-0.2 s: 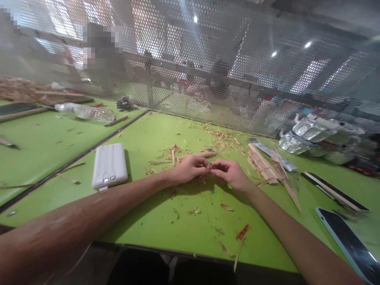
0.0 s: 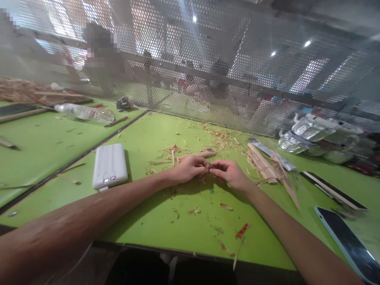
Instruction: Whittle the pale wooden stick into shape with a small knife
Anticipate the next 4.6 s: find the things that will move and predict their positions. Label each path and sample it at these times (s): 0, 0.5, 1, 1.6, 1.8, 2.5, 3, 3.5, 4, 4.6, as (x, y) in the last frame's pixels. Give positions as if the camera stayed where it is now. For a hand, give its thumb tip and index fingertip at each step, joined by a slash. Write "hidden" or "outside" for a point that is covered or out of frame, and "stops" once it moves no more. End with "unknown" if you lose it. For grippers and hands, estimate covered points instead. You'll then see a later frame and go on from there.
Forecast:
right hand: (207, 171)/(206, 171) (208, 168)/(207, 168) (206, 168)/(206, 169) (208, 168)/(207, 167) (210, 167)/(211, 166) (208, 167)/(209, 168) (210, 166)/(213, 168) stops

